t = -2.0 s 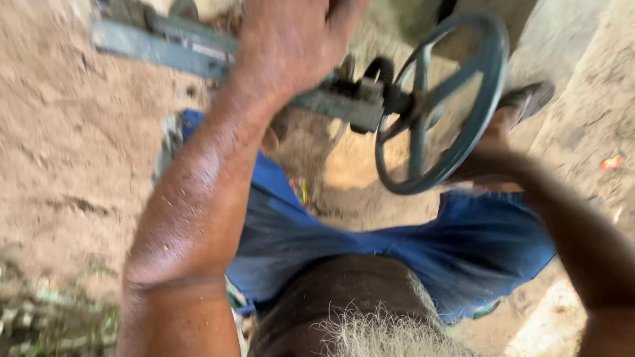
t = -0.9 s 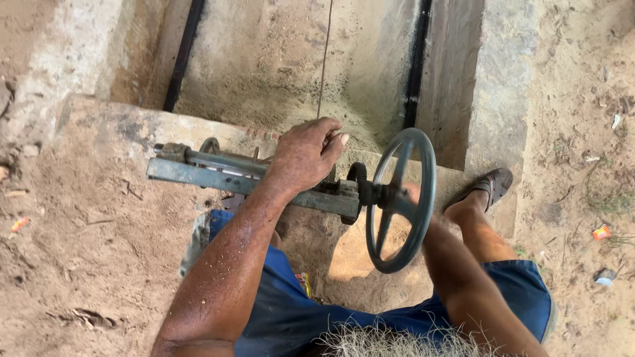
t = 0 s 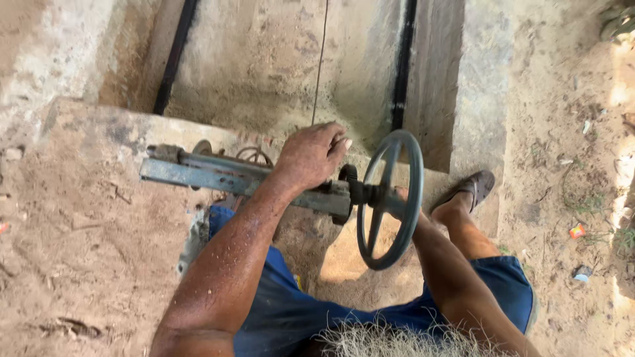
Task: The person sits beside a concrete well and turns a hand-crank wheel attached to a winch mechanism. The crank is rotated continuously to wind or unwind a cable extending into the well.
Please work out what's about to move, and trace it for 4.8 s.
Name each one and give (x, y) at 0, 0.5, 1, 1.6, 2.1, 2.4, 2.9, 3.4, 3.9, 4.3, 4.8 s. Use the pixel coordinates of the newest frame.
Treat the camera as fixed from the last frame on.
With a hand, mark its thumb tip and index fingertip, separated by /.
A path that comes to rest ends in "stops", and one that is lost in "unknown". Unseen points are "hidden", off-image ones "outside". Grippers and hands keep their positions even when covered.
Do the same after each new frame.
left hand: (348, 144)/(340, 135) (347, 144)/(338, 135) (356, 152)/(347, 140) (361, 153)/(352, 142) (362, 157)/(354, 143) (359, 161)/(352, 147) (357, 170)/(348, 153) (360, 167)/(353, 152) (356, 164)/(350, 148) stops
right hand: (371, 200)/(371, 178) (419, 190)/(423, 187) (365, 214)/(361, 209) (406, 155)/(409, 147) (428, 184)/(434, 179) (415, 241)/(422, 240) (363, 197)/(364, 196) (405, 152)/(409, 148) (428, 191)/(435, 188) (404, 250)/(406, 246) (356, 202)/(359, 197)

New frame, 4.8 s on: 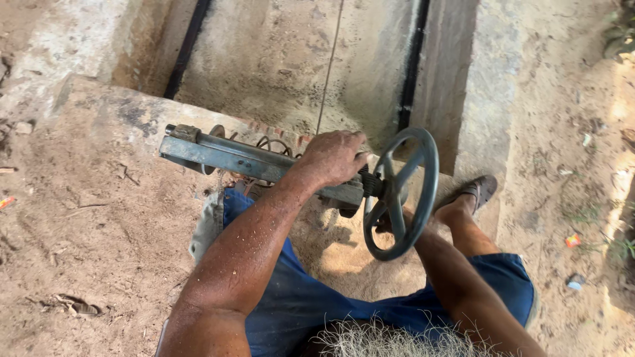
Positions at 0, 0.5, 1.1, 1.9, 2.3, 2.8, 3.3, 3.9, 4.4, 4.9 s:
left hand: (369, 158)/(360, 141) (372, 163)/(364, 152) (375, 161)/(367, 145) (371, 161)/(363, 145) (372, 161)/(363, 149) (373, 163)/(367, 147) (373, 163)/(366, 147) (370, 164)/(365, 144) (373, 165)/(366, 152) (422, 138)/(394, 153)
right hand: (364, 197)/(366, 192) (381, 167)/(385, 161) (427, 149)/(433, 146) (425, 217)/(431, 213) (413, 234)/(413, 226) (399, 250)/(398, 249) (398, 250)/(397, 247) (394, 251)/(394, 250) (386, 249)/(380, 247) (371, 243)/(361, 235)

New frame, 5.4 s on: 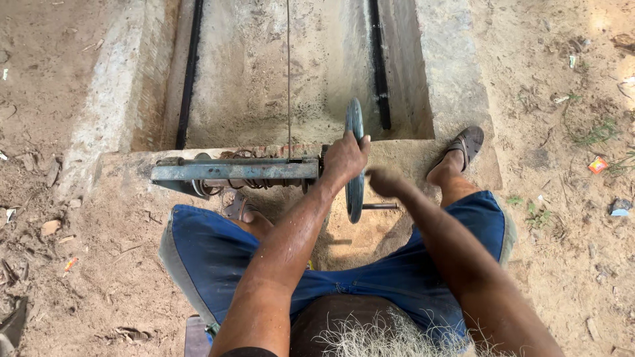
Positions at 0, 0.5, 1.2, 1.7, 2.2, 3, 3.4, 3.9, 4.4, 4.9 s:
left hand: (368, 137)/(355, 146) (368, 192)/(352, 179) (331, 158)/(333, 155) (371, 115)/(355, 117) (371, 133)/(355, 127) (372, 197)/(355, 177) (368, 214)/(362, 204) (341, 162)/(342, 158) (373, 116)/(352, 118) (374, 138)/(357, 135)
right hand: (371, 179)/(365, 174) (347, 102)/(355, 110) (351, 159)/(358, 150) (366, 174)/(347, 180) (385, 149)/(356, 168) (350, 104)/(357, 109) (349, 126)/(355, 130) (353, 169)/(352, 172) (344, 207)/(352, 205) (374, 205)/(373, 204)

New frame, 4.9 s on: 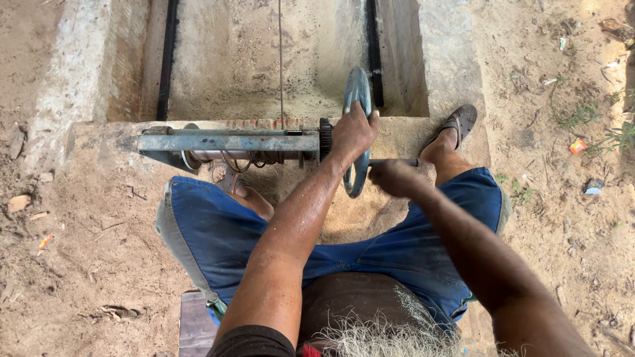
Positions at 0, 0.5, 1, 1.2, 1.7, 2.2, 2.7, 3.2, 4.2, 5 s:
left hand: (376, 112)/(358, 109) (374, 146)/(359, 130) (371, 174)/(358, 154) (370, 181)/(361, 166) (366, 196)/(362, 179) (345, 187)/(347, 184) (359, 85)/(355, 96) (372, 95)/(357, 99) (372, 166)/(354, 142) (358, 172)/(358, 167)
right hand: (373, 181)/(371, 180) (368, 106)/(370, 108) (343, 89)/(362, 90) (340, 85)/(360, 77) (353, 102)/(361, 96) (352, 126)/(361, 118) (348, 164)/(357, 162) (347, 192)/(352, 187) (347, 90)/(361, 85) (358, 107)/(366, 96)

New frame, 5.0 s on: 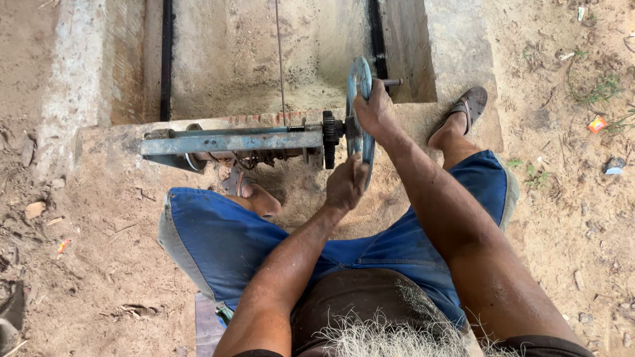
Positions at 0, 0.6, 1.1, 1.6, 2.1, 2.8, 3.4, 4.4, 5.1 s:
left hand: (364, 166)/(364, 159) (357, 88)/(350, 88) (380, 80)/(359, 81) (381, 106)/(364, 99) (381, 141)/(359, 119) (369, 190)/(367, 162) (363, 90)/(351, 91) (378, 164)/(363, 149) (342, 147)/(347, 154)
right hand: (361, 98)/(370, 86) (359, 126)/(366, 105) (358, 155)/(371, 130) (382, 162)/(380, 142) (367, 75)/(375, 78) (352, 105)/(363, 95) (346, 191)/(359, 140) (365, 76)/(366, 80) (356, 123)/(364, 112)

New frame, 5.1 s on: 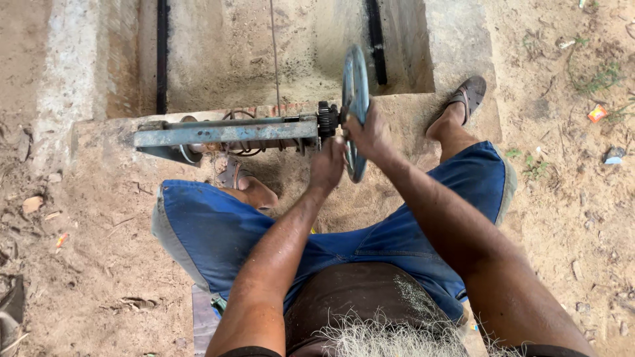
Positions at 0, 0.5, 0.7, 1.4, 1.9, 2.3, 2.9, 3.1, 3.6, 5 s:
left hand: (338, 137)/(344, 145) (370, 71)/(360, 79) (390, 71)/(373, 83) (387, 122)/(372, 117) (386, 156)/(373, 149) (352, 175)/(355, 171) (372, 66)/(358, 78) (376, 69)/(359, 75) (371, 106)/(354, 91) (349, 83)/(347, 93)
right hand: (352, 113)/(360, 102) (348, 147)/(352, 133) (356, 159)/(357, 149) (381, 69)/(379, 72) (356, 87)/(359, 77) (356, 112)/(369, 88) (354, 145)/(364, 122) (355, 147)/(360, 130) (391, 79)/(395, 72) (340, 165)/(338, 160)

